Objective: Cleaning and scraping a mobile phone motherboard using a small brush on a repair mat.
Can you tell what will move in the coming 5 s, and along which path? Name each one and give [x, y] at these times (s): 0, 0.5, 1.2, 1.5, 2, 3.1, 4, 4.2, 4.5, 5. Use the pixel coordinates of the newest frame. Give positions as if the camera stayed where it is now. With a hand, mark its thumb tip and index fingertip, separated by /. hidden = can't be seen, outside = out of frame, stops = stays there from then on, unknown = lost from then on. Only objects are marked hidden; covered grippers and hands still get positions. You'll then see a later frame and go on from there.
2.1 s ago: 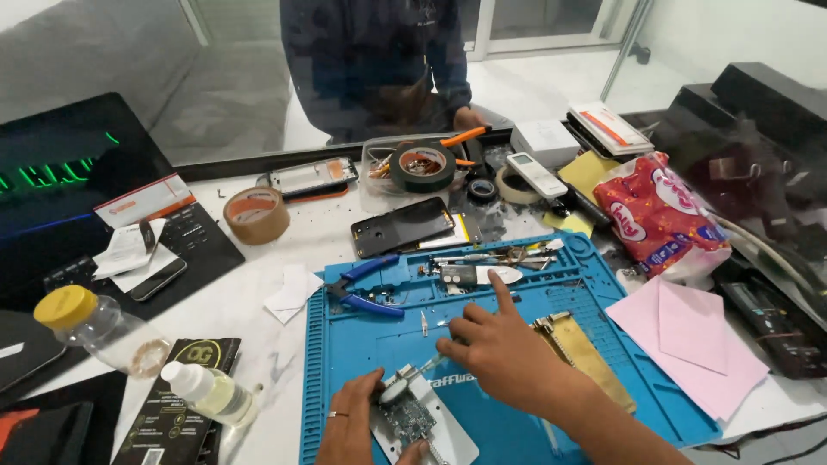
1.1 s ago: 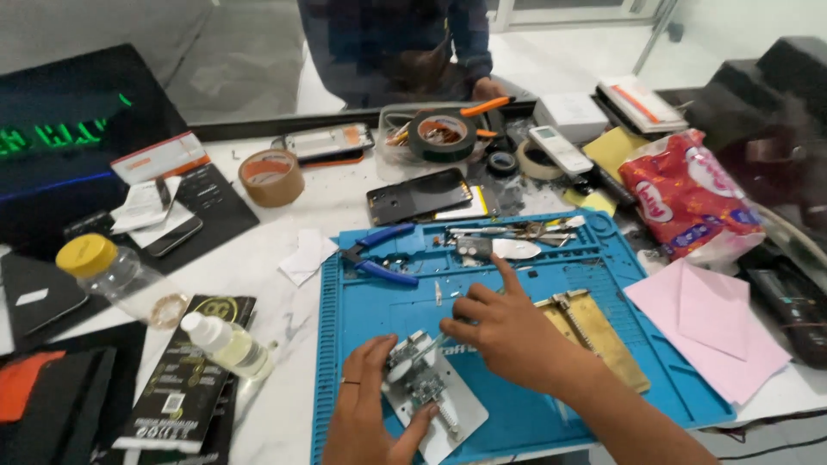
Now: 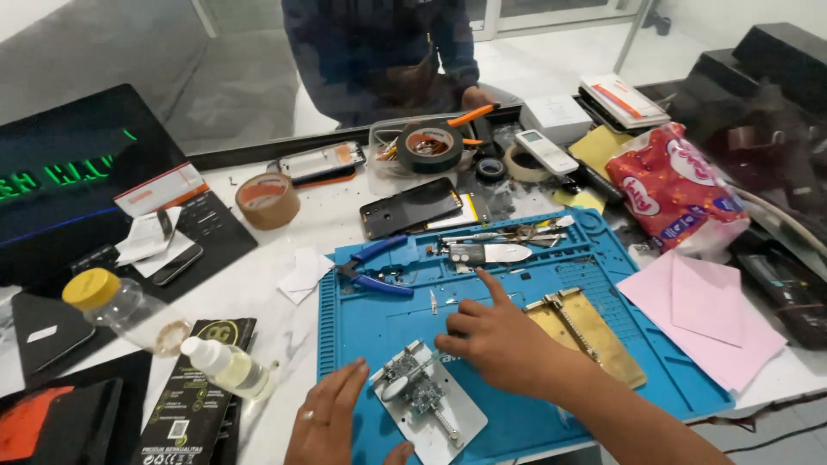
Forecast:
toothbrush with white head and clear handle: [426, 366] [432, 360] [445, 339] [443, 343] [436, 347] [431, 351] stops
left hand: [401, 441]/[369, 371] [433, 412]/[392, 338] [435, 417]/[389, 343] [434, 417]/[390, 343] [426, 410]/[390, 346] outside/[313, 350] [419, 412]/[389, 348] [417, 411]/[384, 349] [417, 411]/[383, 349] [420, 410]/[377, 339]
right hand: [467, 338]/[445, 340] [474, 337]/[450, 339] [492, 324]/[462, 328] [488, 329]/[458, 331] [487, 330]/[455, 333] [472, 341]/[446, 337] [465, 344]/[446, 338] [466, 344]/[447, 336] [465, 345]/[445, 335] [473, 344]/[443, 334]

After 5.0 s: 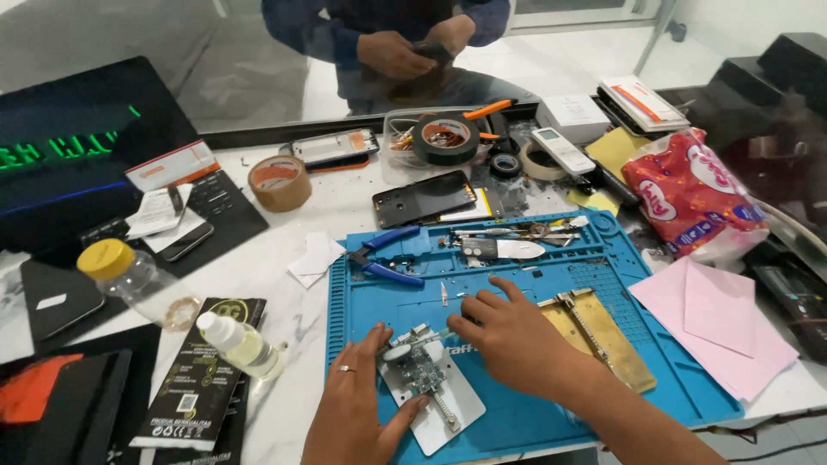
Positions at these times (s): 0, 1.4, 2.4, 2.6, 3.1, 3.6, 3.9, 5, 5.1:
toothbrush with white head and clear handle: [433, 337] [448, 331] [427, 331] [432, 334] [446, 337] [453, 328] [453, 323] [462, 326] [451, 321]
left hand: [425, 394]/[385, 322] [422, 402]/[387, 327] [423, 393]/[369, 313] [422, 392]/[372, 313] [425, 399]/[384, 319] [422, 392]/[384, 318] [425, 394]/[384, 319] [473, 402]/[458, 339] [427, 386]/[400, 319]
right hand: [480, 333]/[451, 321] [489, 334]/[460, 322] [466, 307]/[445, 322] [469, 312]/[441, 320] [496, 310]/[460, 323] [496, 301]/[467, 315] [503, 298]/[472, 314] [489, 310]/[475, 327] [500, 302]/[468, 320]

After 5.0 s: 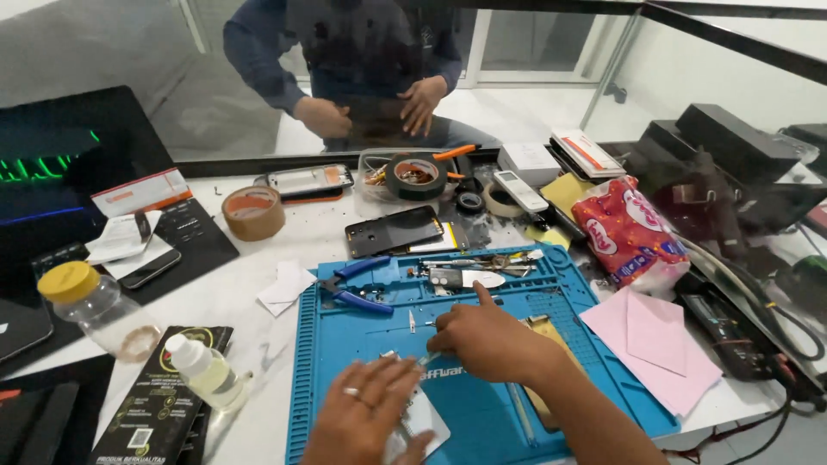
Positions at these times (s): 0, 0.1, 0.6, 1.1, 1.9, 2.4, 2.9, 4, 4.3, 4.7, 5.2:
toothbrush with white head and clear handle: [430, 358] [420, 353] [418, 377] [426, 392] [421, 357] [418, 348] [411, 361] [409, 353] [427, 339] [417, 350] [404, 374]
left hand: [441, 432]/[426, 369] [397, 418]/[371, 351] [399, 429]/[366, 346] [393, 431]/[361, 351] [397, 428]/[361, 349] [400, 425]/[363, 347] [399, 422]/[361, 348] [396, 427]/[359, 348] stops
right hand: [456, 342]/[443, 359] [466, 334]/[436, 351] [461, 350]/[431, 362] [480, 358]/[440, 370] [475, 342]/[433, 348] [465, 343]/[433, 350] [456, 349]/[430, 359] [462, 341]/[426, 346] [480, 330]/[440, 334] [468, 335]/[432, 340] [455, 349]/[422, 359]

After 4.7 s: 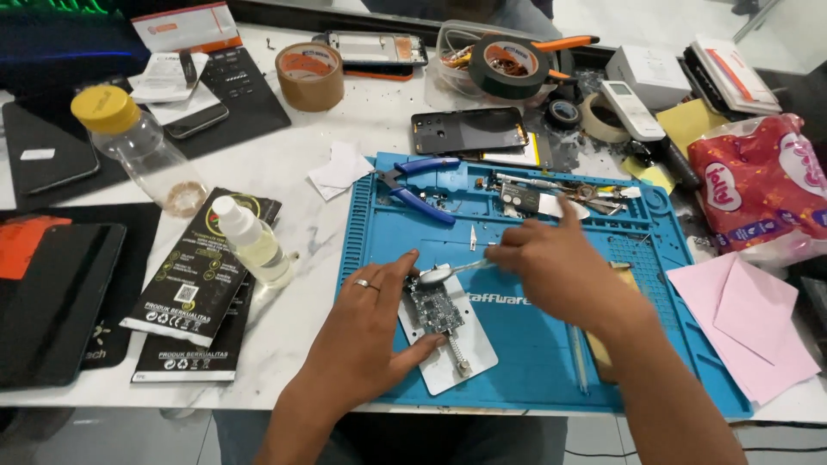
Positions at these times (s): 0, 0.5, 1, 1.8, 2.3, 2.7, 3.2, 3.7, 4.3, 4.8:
toothbrush with white head and clear handle: [472, 266] [453, 288] [478, 275] [483, 281] [461, 299] [460, 303] [466, 295] [483, 281] [464, 292] [470, 296]
right hand: [535, 263]/[490, 260] [516, 275]/[475, 277] [540, 272]/[493, 271] [547, 275]/[499, 279] [530, 287]/[484, 291] [529, 288]/[481, 291] [529, 282]/[484, 286] [550, 280]/[499, 277] [527, 281]/[485, 288] [529, 281]/[489, 288]

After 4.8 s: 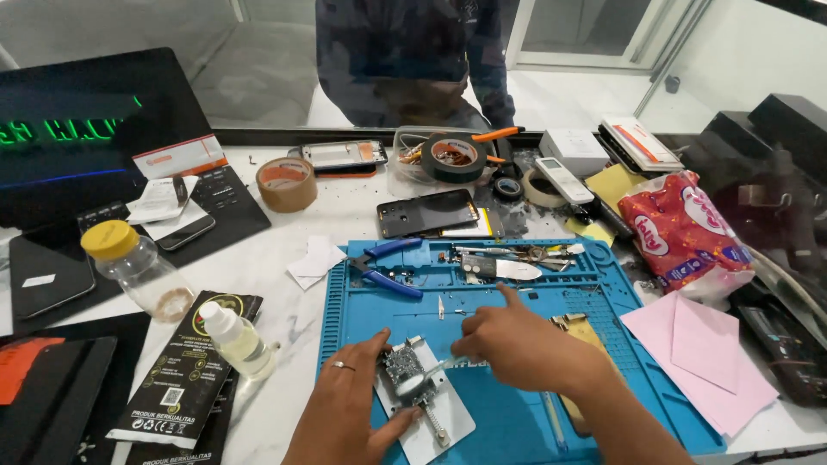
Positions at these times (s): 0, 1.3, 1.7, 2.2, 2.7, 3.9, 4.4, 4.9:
toothbrush with white head and clear handle: [443, 366] [462, 358] [454, 370] [442, 378] [447, 371] [451, 366] [451, 359] [433, 366]
left hand: [419, 410]/[389, 330] [419, 417]/[390, 330] [422, 419]/[393, 332] [426, 418]/[400, 334] [444, 413]/[397, 326] [452, 436]/[398, 329] [448, 436]/[395, 332] [441, 431]/[392, 328]
right hand: [494, 345]/[460, 355] [525, 343]/[477, 354] [514, 352]/[471, 361] [501, 357]/[460, 368] [505, 351]/[466, 362] [503, 351]/[471, 362] [501, 343]/[469, 353] [474, 348]/[450, 352]

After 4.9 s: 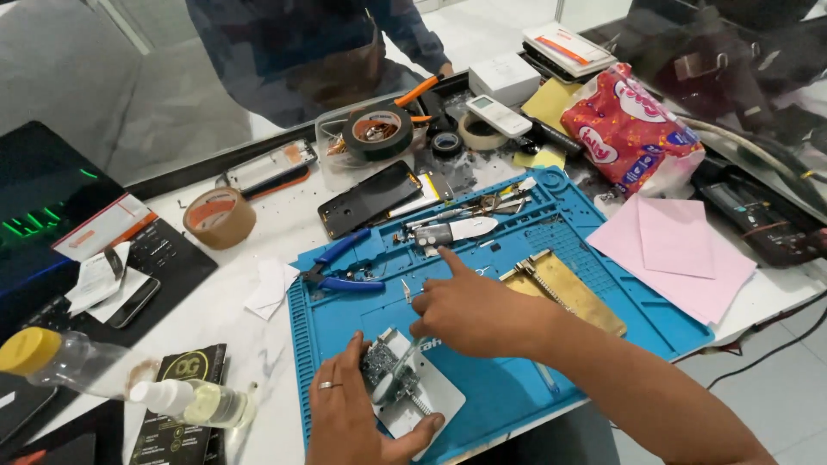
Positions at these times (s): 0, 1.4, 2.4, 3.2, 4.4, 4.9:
toothbrush with white head and clear handle: [408, 354] [411, 339] [431, 347] [436, 319] [426, 314] [402, 339]
left hand: [436, 411]/[360, 330] [406, 401]/[373, 338] [402, 407]/[363, 340] [405, 405]/[364, 339] [417, 391]/[363, 331] [413, 395]/[360, 331]
right hand: [443, 322]/[422, 333] [459, 303]/[429, 326] [484, 308]/[444, 330] [487, 292]/[449, 312] [462, 288]/[436, 307] [440, 300]/[415, 316]

